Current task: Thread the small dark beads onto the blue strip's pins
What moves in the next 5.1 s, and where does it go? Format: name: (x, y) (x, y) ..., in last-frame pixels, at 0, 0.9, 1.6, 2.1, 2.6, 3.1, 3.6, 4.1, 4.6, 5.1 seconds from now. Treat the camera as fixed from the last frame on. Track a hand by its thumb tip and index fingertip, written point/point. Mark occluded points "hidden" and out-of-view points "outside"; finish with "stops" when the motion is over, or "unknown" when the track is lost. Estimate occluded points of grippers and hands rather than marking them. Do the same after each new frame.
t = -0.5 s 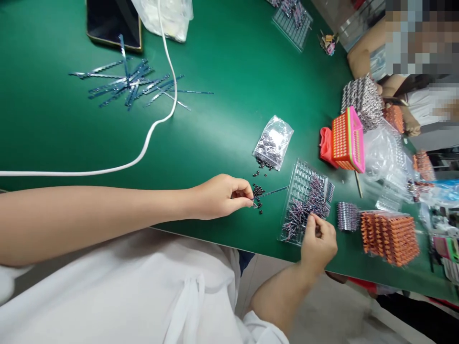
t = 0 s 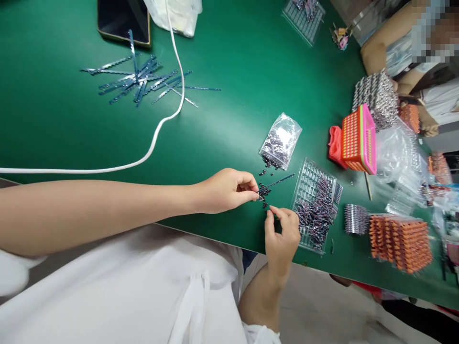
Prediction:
thin blue strip: (278, 182) (277, 178) (276, 179) (278, 190) (279, 205) (279, 208) (278, 208) (278, 189) (280, 194) (280, 194)
small purple metallic pin piece: (268, 204) (259, 198) (260, 197) (263, 208) (264, 213) (262, 216) (261, 214) stops
left hand: (260, 197)/(254, 199) (259, 194)/(254, 196) (259, 195)/(255, 197) (263, 208)/(260, 209) (261, 213)/(261, 216) (261, 214)/(260, 217) (259, 214)/(260, 216) (263, 209)/(258, 210) stops
right hand: (271, 214)/(270, 208) (262, 207)/(257, 197) (260, 200)/(257, 198) (267, 213)/(265, 207) (266, 211)/(269, 211) (266, 212)/(268, 212) (263, 211)/(265, 211) (267, 215)/(267, 215) stops

